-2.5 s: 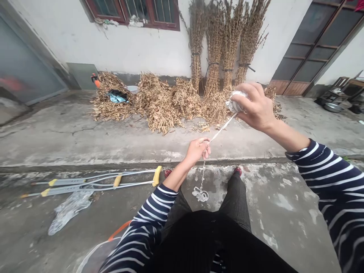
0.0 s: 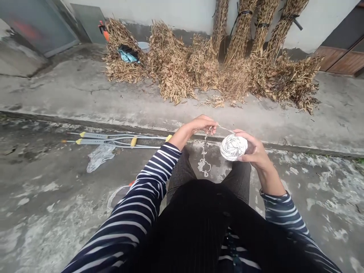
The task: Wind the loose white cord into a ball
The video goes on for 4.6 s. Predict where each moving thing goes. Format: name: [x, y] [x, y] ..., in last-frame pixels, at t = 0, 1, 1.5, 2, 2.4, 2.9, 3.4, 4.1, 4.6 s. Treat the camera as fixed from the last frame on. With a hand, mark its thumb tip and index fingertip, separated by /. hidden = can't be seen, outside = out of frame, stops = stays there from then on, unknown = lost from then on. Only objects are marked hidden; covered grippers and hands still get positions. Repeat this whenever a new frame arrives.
ball of white cord with loose tail: [233, 147] [257, 136] [285, 108] [357, 58] outside [245, 103] [251, 104] [258, 97] [235, 122]
left hand: [221, 125]/[215, 130] [235, 135]/[232, 139] [228, 136]/[228, 137] [236, 123]/[239, 126] [227, 148]/[224, 149] [233, 117]/[233, 106] [230, 121]/[231, 124] [230, 141]/[228, 143] [227, 136]/[225, 139]
right hand: [236, 160]/[235, 138] [262, 144]/[260, 123] [291, 118]/[302, 86] unknown

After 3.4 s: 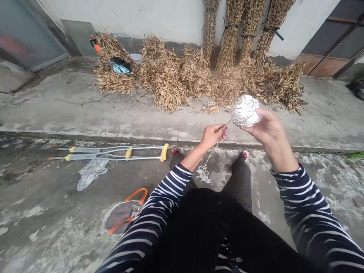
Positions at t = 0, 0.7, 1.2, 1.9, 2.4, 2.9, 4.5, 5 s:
ball of white cord with loose tail: [245, 111] [251, 104] [232, 129] [223, 143] [233, 137] [223, 149] [285, 89] [302, 85]
left hand: [227, 128]/[228, 131] [228, 148]/[226, 150] [225, 143]/[223, 146] [216, 137]/[219, 140] [214, 144]/[212, 149] [215, 135]/[213, 139] [217, 120]/[218, 121] unknown
right hand: [251, 111]/[248, 106] [251, 109]/[254, 98] [227, 136]/[234, 123] [220, 152]/[221, 137] [231, 145]/[230, 132] [225, 154]/[222, 140] unknown

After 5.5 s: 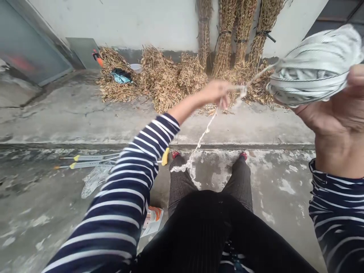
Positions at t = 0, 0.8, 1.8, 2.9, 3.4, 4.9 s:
ball of white cord with loose tail: [313, 68] [240, 139] [253, 141] [231, 156] [241, 148] hidden
right hand: [342, 62]/[329, 15] [244, 138]/[241, 131] [253, 144]/[248, 128] [239, 159]/[230, 142] [247, 148]/[237, 136] unknown

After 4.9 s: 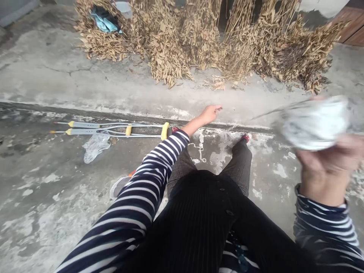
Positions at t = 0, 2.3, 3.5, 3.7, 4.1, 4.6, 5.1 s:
ball of white cord with loose tail: hidden [325, 111] [237, 146] [246, 143] [263, 129] [258, 122] [253, 119]
left hand: [218, 114]/[224, 111] [229, 119]/[232, 113] [228, 131]/[223, 133] [232, 133]/[230, 135] [231, 137]/[229, 141] [229, 144]/[225, 148] [228, 128]/[228, 120]

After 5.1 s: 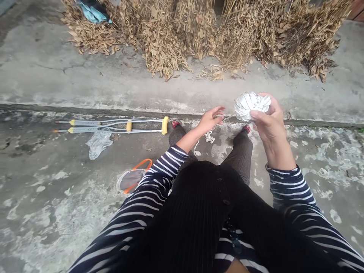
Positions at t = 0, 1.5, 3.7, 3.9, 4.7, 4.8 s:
ball of white cord with loose tail: [251, 105] outside hidden hidden hidden hidden
left hand: [227, 118]/[227, 110] [240, 107]/[233, 113] [272, 57]/[265, 69] [262, 65]/[256, 74] [239, 115]/[234, 121] [231, 122]/[227, 126]
right hand: [247, 112]/[257, 97] outside unknown

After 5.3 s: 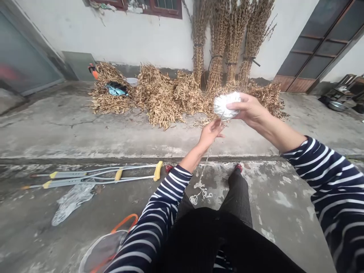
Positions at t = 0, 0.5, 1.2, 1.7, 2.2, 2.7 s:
ball of white cord with loose tail: [227, 105] [228, 115] [237, 101] [231, 118] [217, 152] [218, 167]
left hand: [223, 128]/[222, 123] [217, 132]/[217, 136] [218, 145]/[220, 148] [220, 151]/[218, 158] [209, 142]/[213, 143] [213, 154]/[207, 158]
right hand: [225, 107]/[227, 98] [227, 118]/[229, 109] [233, 107]/[243, 91] [223, 126]/[232, 112] [218, 157]/[217, 147] [222, 170]/[214, 160]

